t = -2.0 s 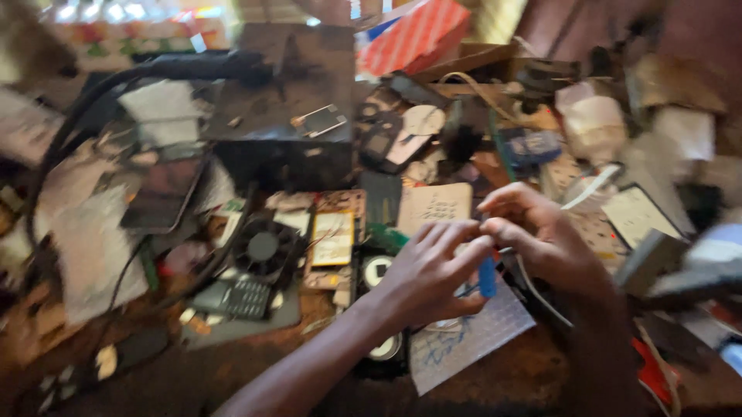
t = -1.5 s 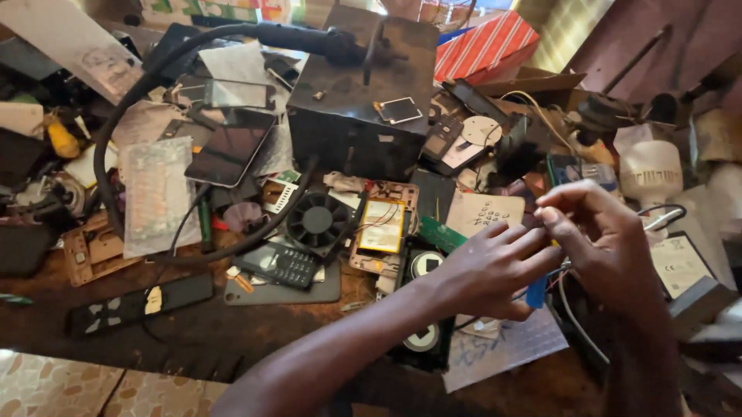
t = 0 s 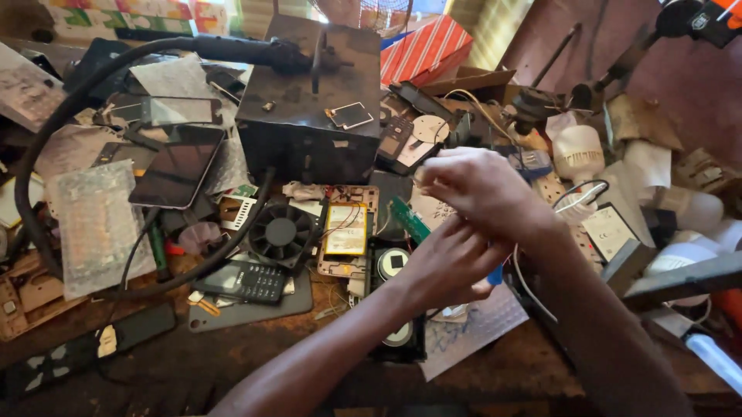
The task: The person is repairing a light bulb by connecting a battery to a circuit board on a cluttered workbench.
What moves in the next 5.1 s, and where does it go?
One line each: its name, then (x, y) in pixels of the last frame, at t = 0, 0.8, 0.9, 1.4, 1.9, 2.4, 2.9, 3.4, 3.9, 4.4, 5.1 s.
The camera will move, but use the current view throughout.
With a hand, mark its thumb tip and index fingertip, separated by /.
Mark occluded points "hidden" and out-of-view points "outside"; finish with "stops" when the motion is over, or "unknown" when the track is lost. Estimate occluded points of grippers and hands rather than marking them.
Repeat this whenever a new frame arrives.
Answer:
blue cylindrical battery: (495, 273) (467, 222) (466, 220) (465, 223) (461, 221) stops
green circuit board with thin wires: (409, 220) (449, 229) (449, 229) (445, 239) stops
left hand: (493, 281)/(512, 244) (474, 253)/(458, 201) (476, 251)/(455, 199) (477, 250)/(455, 202) (475, 249)/(451, 206) (473, 253)/(452, 206) stops
right hand: (422, 192)/(429, 189) (490, 227)/(497, 228) (487, 231)/(494, 231) (482, 235)/(481, 231) (481, 241)/(478, 242) (478, 244)/(481, 228) (480, 244)/(488, 234) (486, 251)/(490, 239) (482, 246)/(486, 234) (481, 250)/(481, 238) (481, 249)/(480, 243)

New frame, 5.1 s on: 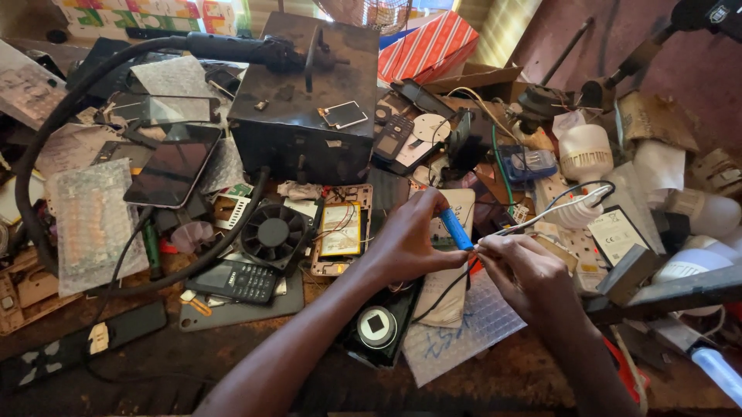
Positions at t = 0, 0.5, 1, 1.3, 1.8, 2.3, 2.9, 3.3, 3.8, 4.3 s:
right hand: (477, 254)/(476, 248) (477, 256)/(473, 247) (480, 255)/(472, 248) (479, 256)/(472, 248) (481, 253)/(472, 247) (480, 253)/(471, 246) (480, 255)/(471, 247) (477, 253)/(469, 248) (488, 232)/(484, 226) (464, 204)/(457, 189)

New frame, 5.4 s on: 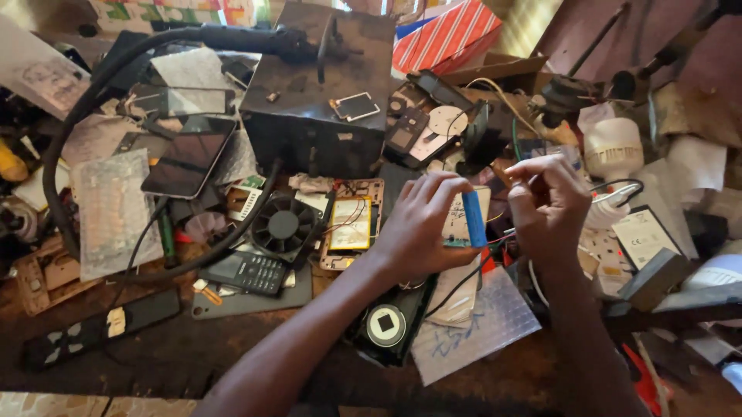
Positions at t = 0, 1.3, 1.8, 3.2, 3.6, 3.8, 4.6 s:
blue cylindrical battery: (473, 218) (480, 226) (479, 227) (484, 232) (483, 230) (482, 227) (476, 214)
left hand: (476, 250)/(471, 190) (474, 251)/(482, 199) (475, 252)/(481, 201) (477, 255)/(491, 202) (476, 255)/(489, 202) (477, 256)/(486, 199) (477, 249)/(473, 188)
right hand: (520, 181)/(509, 175) (527, 179)/(515, 171) (525, 178)/(513, 169) (507, 185)/(495, 179) (506, 190)/(495, 184) (505, 190)/(495, 185) (494, 193)/(482, 189)

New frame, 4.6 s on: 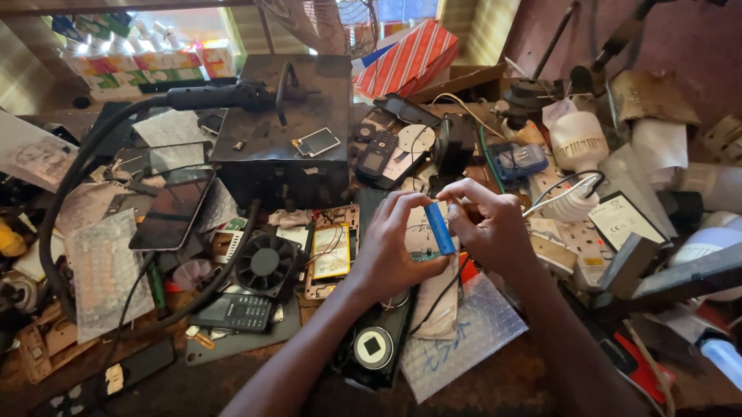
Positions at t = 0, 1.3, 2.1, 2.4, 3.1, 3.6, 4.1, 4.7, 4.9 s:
blue cylindrical battery: (438, 228) (435, 217) (404, 200) (382, 187) (397, 198) (453, 186) (446, 202) (438, 204) (440, 204)
left hand: (446, 261)/(431, 204) (448, 253)/(423, 200) (398, 205)/(410, 189) (360, 185)/(395, 175) (402, 219)/(399, 186) (425, 227)/(416, 188) (424, 238)/(431, 225) (409, 204)/(417, 225) (413, 212)/(421, 220)
right hand: (453, 206)/(440, 203) (442, 234)/(427, 196) (460, 241)/(443, 225) (434, 225)/(427, 199) (448, 212)/(440, 186) (449, 203)/(443, 174) (439, 215)/(438, 191) (438, 212)/(427, 192) (441, 212)/(429, 193)

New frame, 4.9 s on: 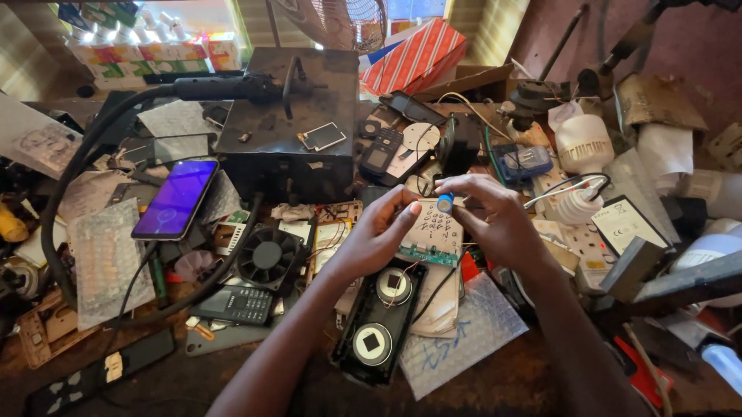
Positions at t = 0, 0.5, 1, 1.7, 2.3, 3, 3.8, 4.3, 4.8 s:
blue cylindrical battery: (445, 202) (440, 206) (429, 212) (426, 214) (428, 213) (425, 222) (382, 183) (384, 188) (397, 201)
green circuit board with thin wires: (429, 255) (430, 255) (428, 256) (429, 256) (432, 256) (430, 254) (406, 246) stops
left hand: (418, 209)/(426, 217) (416, 207)/(421, 215) (420, 210)/(421, 217) (421, 213)/(418, 215) (425, 214)/(419, 197) (428, 228)/(419, 202) (352, 165)/(388, 182) (352, 172)/(397, 185) (374, 180)/(404, 198)
right hand: (446, 210)/(435, 190) (441, 213)/(429, 192) (434, 218)/(421, 195) (430, 219)/(416, 198) (429, 219)/(418, 201) (424, 231)/(413, 212) (469, 249)/(474, 244) (421, 228)/(420, 216) (425, 224)/(424, 193)

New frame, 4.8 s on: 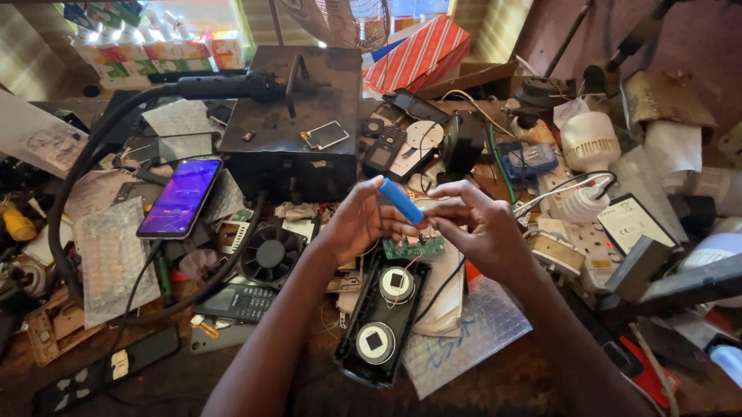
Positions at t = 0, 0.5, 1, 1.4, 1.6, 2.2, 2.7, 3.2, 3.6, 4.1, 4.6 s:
left hand: (378, 179)/(408, 196) (375, 179)/(409, 198) (381, 180)/(410, 202) (379, 179)/(407, 200) (378, 180)/(408, 199) (374, 179)/(408, 204) (381, 183)/(404, 197) (389, 185)/(398, 194) stops
right hand: (430, 223)/(429, 192) (430, 220)/(428, 168) (430, 219)/(431, 165) (430, 222)/(432, 166) (431, 225)/(430, 172) (444, 211)/(436, 183) (441, 266)/(428, 235) (432, 266)/(425, 240) (433, 263)/(424, 235) (429, 264)/(420, 226) (431, 262)/(420, 230)

